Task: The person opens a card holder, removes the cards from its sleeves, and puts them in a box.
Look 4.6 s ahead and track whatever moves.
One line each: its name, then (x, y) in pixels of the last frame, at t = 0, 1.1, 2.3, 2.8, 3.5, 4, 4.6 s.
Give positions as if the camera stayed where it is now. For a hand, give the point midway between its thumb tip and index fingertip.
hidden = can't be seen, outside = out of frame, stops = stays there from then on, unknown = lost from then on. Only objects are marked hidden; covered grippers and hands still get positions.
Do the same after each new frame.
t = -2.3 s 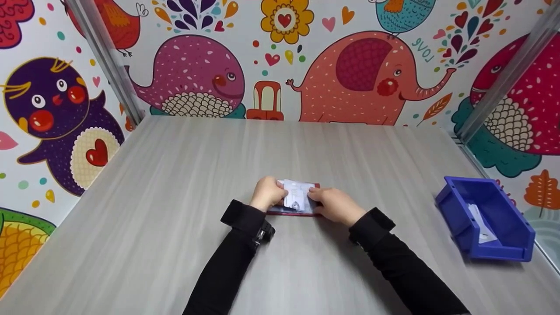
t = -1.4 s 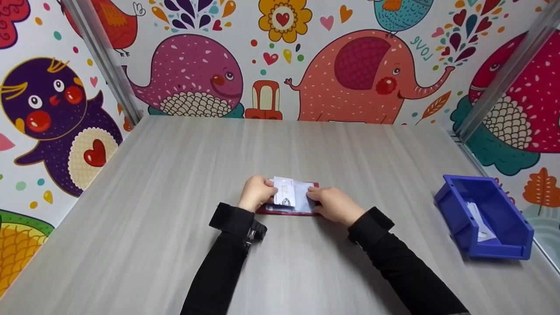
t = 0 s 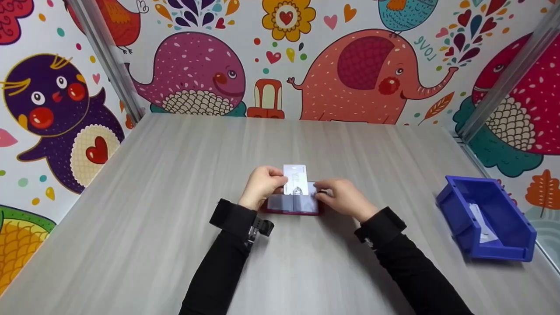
white VIP card: (296, 179) (305, 186) (308, 188) (311, 187) (343, 185) (370, 183) (406, 183)
left hand: (285, 182) (296, 187) (299, 192) (297, 189) (271, 183) (269, 191) (267, 197)
right hand: (315, 195) (315, 188) (316, 189) (319, 187) (351, 182) (377, 180) (414, 181)

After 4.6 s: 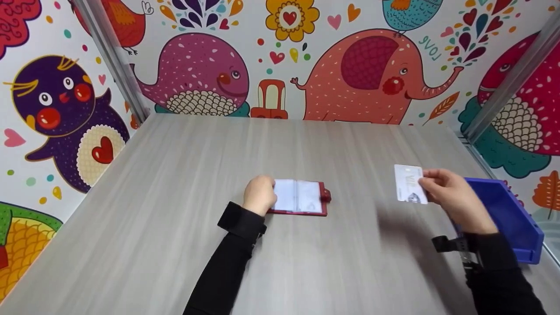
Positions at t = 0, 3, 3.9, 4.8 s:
right hand: (419, 181) (500, 196) (450, 185) (388, 187)

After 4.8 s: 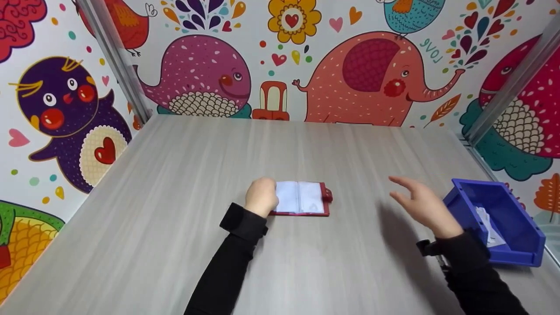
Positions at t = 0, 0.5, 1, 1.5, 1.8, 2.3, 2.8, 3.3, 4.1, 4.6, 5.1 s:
left hand: (270, 201) (270, 201) (271, 201) (270, 201) (270, 201) (270, 200) (271, 200) (271, 200) (272, 200) (293, 199) (300, 206)
right hand: (389, 189) (364, 194) (344, 197) (326, 199) (320, 198) (320, 204) (318, 205) (313, 207) stops

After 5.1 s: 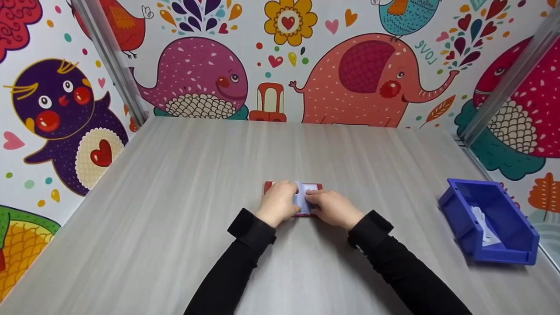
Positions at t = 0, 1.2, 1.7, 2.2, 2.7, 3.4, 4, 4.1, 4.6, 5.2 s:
left hand: (297, 207) (295, 207) (293, 207) (285, 203) (273, 198) (271, 201) (271, 199) (270, 199) (283, 195) (293, 199)

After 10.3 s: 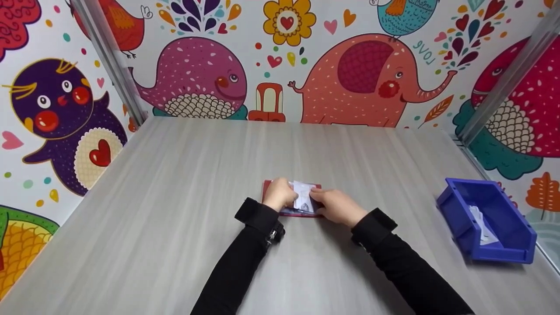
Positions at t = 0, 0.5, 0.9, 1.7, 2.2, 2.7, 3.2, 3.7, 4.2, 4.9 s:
white VIP card: (303, 197) (295, 195) (289, 194) (286, 189) (289, 185) (297, 186) (304, 189) (307, 188) (324, 184) (371, 181)
left hand: (290, 200) (284, 199) (280, 198) (276, 194) (279, 188) (287, 189) (295, 193) (297, 192) (285, 184) (276, 198)
right hand: (313, 207) (313, 206) (313, 206) (314, 205) (315, 198) (312, 192) (310, 192) (312, 190) (330, 186) (377, 182)

